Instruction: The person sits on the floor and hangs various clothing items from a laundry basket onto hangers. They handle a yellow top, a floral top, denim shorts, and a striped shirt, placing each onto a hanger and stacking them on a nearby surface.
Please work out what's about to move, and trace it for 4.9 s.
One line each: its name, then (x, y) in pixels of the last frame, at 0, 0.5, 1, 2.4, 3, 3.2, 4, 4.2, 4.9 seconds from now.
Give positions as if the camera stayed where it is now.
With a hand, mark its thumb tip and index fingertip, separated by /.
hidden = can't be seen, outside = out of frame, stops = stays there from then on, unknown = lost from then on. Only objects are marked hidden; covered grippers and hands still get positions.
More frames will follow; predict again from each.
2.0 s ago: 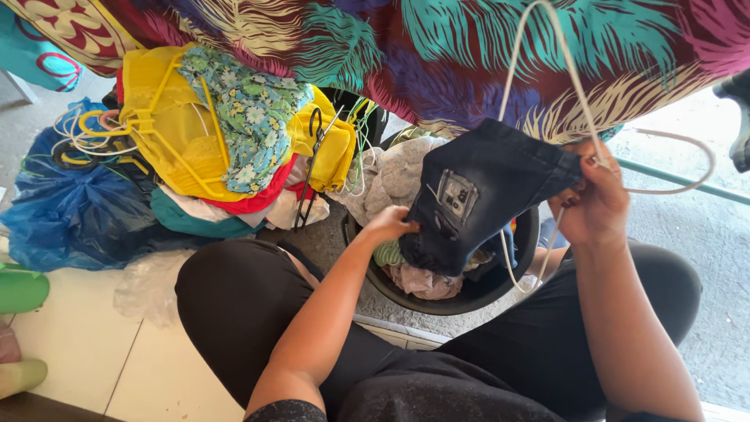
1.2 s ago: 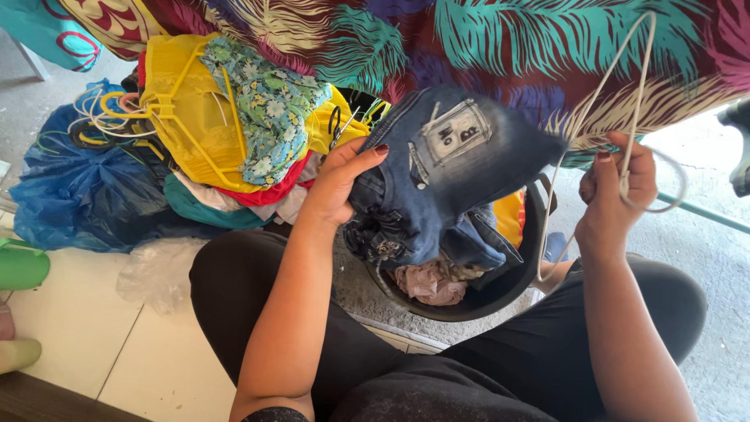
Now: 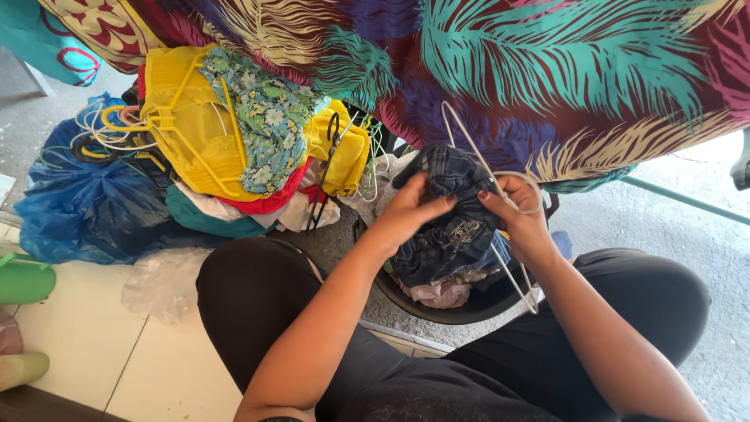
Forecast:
dark blue denim shorts: (449, 217) (465, 203) (448, 195) (406, 190) (398, 221) (398, 222) (411, 200) (423, 194) (444, 202)
white wire hanger: (498, 205) (517, 192) (512, 194) (503, 249) (487, 256) (486, 258) (494, 260) (493, 255) (496, 243)
left hand: (451, 201)/(447, 178) (457, 213)/(429, 201) (423, 184)/(419, 173) (410, 198)/(398, 189) (388, 194)/(375, 186) (391, 196)/(378, 189) (447, 230)/(432, 196) (454, 241)/(441, 194) (479, 271)/(478, 223)
right hand: (486, 197)/(488, 194) (514, 180)/(518, 183) (521, 176)/(513, 184) (500, 199)/(479, 207) (479, 211)/(460, 221) (480, 212)/(461, 219) (492, 196)/(471, 201) (507, 182)/(490, 185) (506, 167)/(492, 168)

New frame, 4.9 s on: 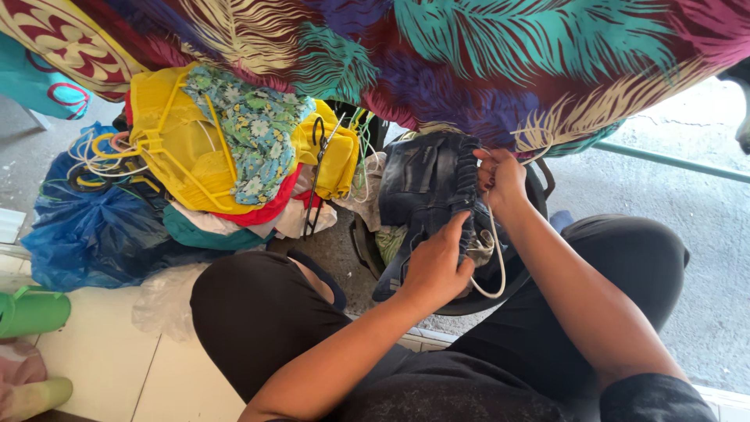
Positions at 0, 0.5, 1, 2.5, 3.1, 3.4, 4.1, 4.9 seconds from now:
dark blue denim shorts: (427, 193) (416, 206) (399, 212) (409, 237) (399, 252) (404, 256) stops
white wire hanger: (490, 229) (467, 221) (444, 204) (460, 208) (623, 189) (464, 222) (473, 223) (459, 221)
left hand: (468, 259)/(462, 210) (410, 207)/(402, 169) (388, 196)/(376, 164) (411, 216)/(409, 179) (399, 205)/(401, 183) (410, 218)/(427, 198) (424, 221)/(432, 199) (402, 198)/(410, 195)
right hand: (493, 151)/(478, 153) (467, 155)/(459, 152) (445, 242)/(447, 198) (451, 201)/(448, 196) (652, 142)/(608, 158) (462, 208)/(462, 200) (439, 203)/(430, 184) (439, 198)/(442, 181)

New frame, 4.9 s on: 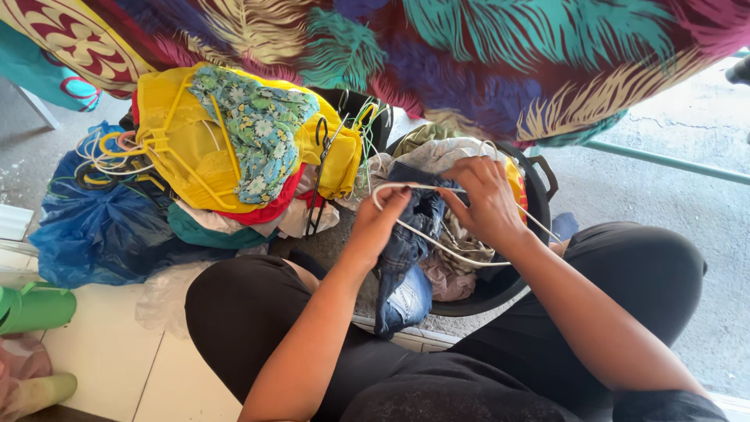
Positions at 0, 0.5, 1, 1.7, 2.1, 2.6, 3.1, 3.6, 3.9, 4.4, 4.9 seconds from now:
dark blue denim shorts: (407, 252) (404, 241) (399, 246) (433, 212) (459, 194) (432, 213) (391, 212) (407, 240) (426, 257) (445, 232) (444, 228)
white wire hanger: (463, 217) (468, 206) (481, 214) (433, 194) (427, 197) (383, 180) (352, 155) (379, 171) (416, 186) (454, 184) (454, 177)
left hand: (406, 193)/(414, 190) (383, 182)/(403, 183) (370, 176)/(412, 190) (351, 163)/(386, 174) (347, 162)/(372, 157) (266, 165)/(310, 162) (195, 191)/(242, 175) (216, 182)/(266, 170) (261, 168)/(313, 166) (341, 164)/(377, 167) (384, 177)/(378, 184)
right hand: (443, 193)/(447, 177) (439, 204)/(447, 165) (437, 245)/(430, 193) (491, 191)/(489, 168) (542, 166)/(552, 146) (488, 221)/(493, 199) (436, 257)/(433, 234) (470, 188)/(475, 170) (472, 198)/(469, 200) (496, 187)/(493, 198) (495, 182)/(492, 196)

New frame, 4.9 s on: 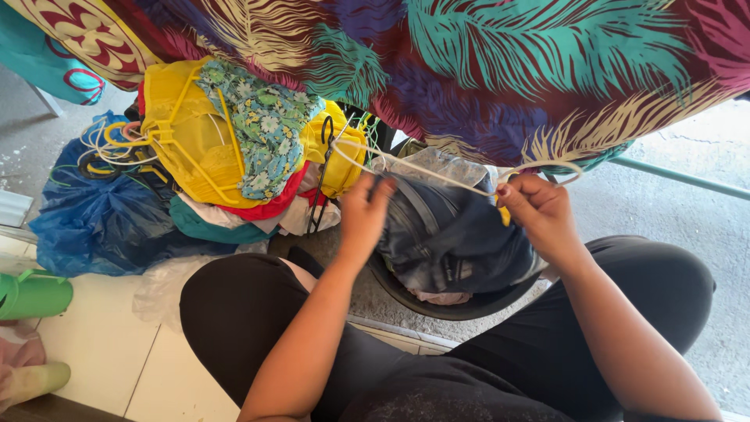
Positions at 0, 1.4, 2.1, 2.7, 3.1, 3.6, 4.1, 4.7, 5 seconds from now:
dark blue denim shorts: (451, 234) (472, 201) (430, 202) (450, 232) (458, 233) (453, 228) (447, 220) (453, 222) (451, 229)
white wire hanger: (463, 184) (499, 179) (481, 192) (473, 192) (462, 187) (464, 185) (466, 188) (475, 189) (475, 190)
left hand: (393, 182)/(386, 188) (471, 272)/(450, 222) (471, 255)/(474, 230) (509, 327)/(503, 280) (418, 195)/(397, 177) (393, 179)/(385, 186) (362, 168)/(358, 173) (383, 172)/(373, 166) (385, 171)/(337, 152)
right hand: (504, 190)/(500, 204) (514, 182)/(506, 194) (488, 184)/(481, 195) (477, 186)/(472, 197) (487, 194)/(480, 206) (489, 192)/(484, 198) (498, 196)/(491, 196) (510, 194)/(501, 195) (511, 196)/(508, 201)

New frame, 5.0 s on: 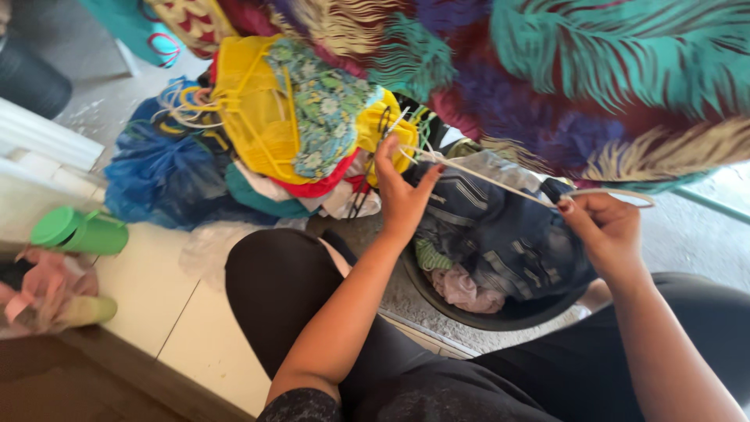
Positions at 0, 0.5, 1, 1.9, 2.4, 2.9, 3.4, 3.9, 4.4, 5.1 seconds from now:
dark blue denim shorts: (498, 232) (519, 243) (507, 223) (495, 176) (487, 197) (502, 194) (499, 194) (495, 194) (432, 184) (239, 100)
white wire hanger: (527, 197) (505, 218) (463, 186) (467, 166) (462, 169) (472, 178) (465, 180) (461, 178) (387, 130) (167, 46)
left hand: (439, 165)/(394, 140) (495, 229)/(481, 212) (466, 195)/(445, 199) (445, 177)/(429, 192) (449, 180)/(431, 196) (461, 188)/(443, 201) (463, 191)/(440, 205) (455, 188)/(432, 203) (379, 150)/(359, 167) (171, 48)/(177, 59)
right hand: (566, 207)/(562, 212) (521, 227)/(519, 222) (565, 182)/(574, 172) (536, 173)/(578, 150) (545, 162)/(541, 162) (569, 147)/(552, 156) (569, 151)/(570, 156) (555, 158)/(554, 152) (562, 173)/(567, 155) (557, 196)/(549, 173)

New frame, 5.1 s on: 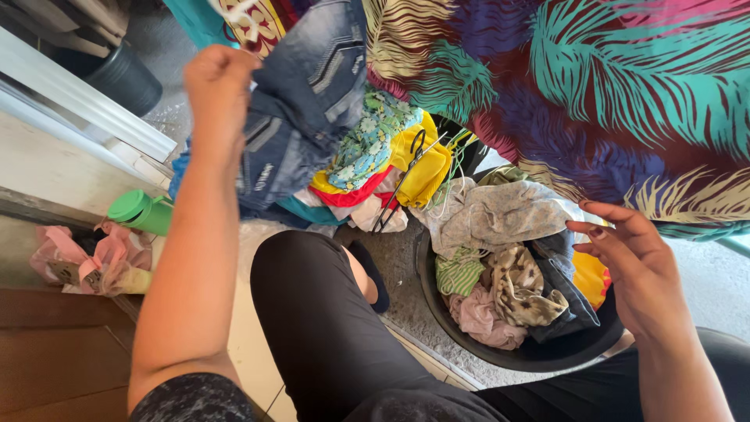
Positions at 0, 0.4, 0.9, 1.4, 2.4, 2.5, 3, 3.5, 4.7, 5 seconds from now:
dark blue denim shorts: (299, 105) (370, 102) (405, 67) (338, 124) (353, 132) stops
white wire hanger: (246, 53) (326, 45) (425, 64) (267, 103) (284, 130) stops
black hanger: (401, 178) (401, 178) (401, 178) (401, 178) (401, 178) (401, 178) (401, 178) (401, 178) (468, 200) (522, 263)
left hand: (248, 55)/(251, 64) (333, 61)/(336, 64) (427, 42)/(428, 49) (274, 111)/(278, 117) (307, 107)/(285, 97) (359, 124)/(362, 115) outside outside (454, 221)/(447, 225) (510, 300)/(500, 297)
right hand: (597, 235)/(591, 210) (593, 239)/(583, 217) (576, 241)/(567, 222) (569, 244)/(560, 227) (555, 245)/(547, 234) (549, 250)/(544, 235) (531, 304)/(537, 280) (535, 309)/(539, 278) (526, 298)/(528, 269) (526, 273)/(536, 249)

